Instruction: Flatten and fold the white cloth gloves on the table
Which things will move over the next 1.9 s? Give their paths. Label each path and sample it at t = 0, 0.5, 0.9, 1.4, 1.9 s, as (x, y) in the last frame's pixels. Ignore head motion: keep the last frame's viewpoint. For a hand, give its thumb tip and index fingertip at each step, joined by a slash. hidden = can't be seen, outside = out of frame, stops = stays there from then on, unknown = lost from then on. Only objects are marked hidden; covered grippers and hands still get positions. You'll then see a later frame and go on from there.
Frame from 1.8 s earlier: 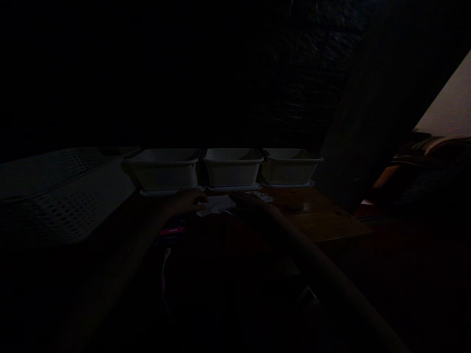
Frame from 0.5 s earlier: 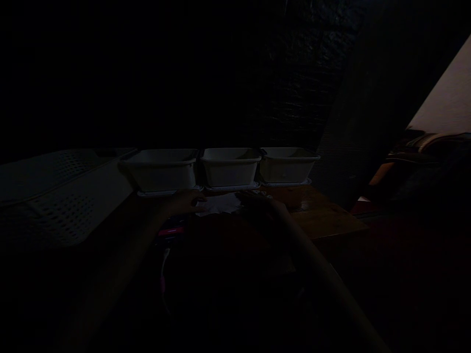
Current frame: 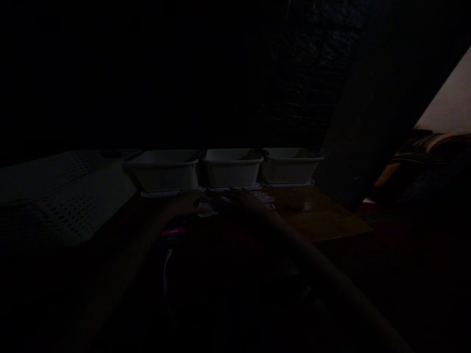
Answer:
right hand: (230, 206)/(223, 195) (231, 217)/(219, 211) (235, 212)/(224, 204) unknown

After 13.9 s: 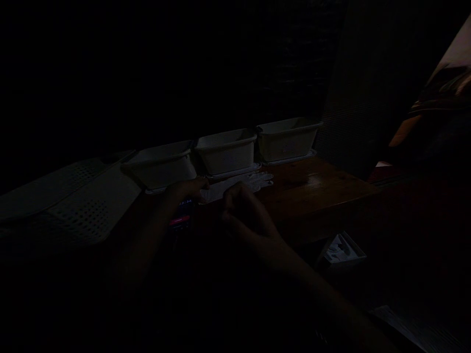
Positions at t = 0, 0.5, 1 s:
right hand: (220, 214)/(221, 214) (247, 180)/(254, 182) (252, 186)/(256, 189)

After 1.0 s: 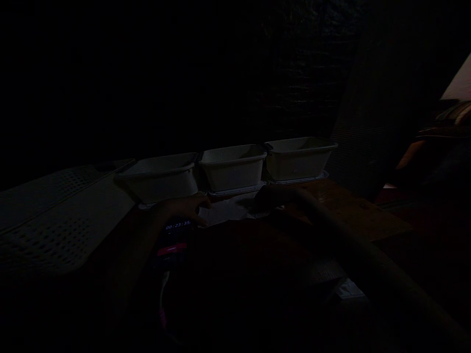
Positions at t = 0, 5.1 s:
left hand: (205, 226)/(212, 210) (207, 209)/(211, 206)
right hand: (259, 209)/(263, 211) (260, 186)/(261, 183)

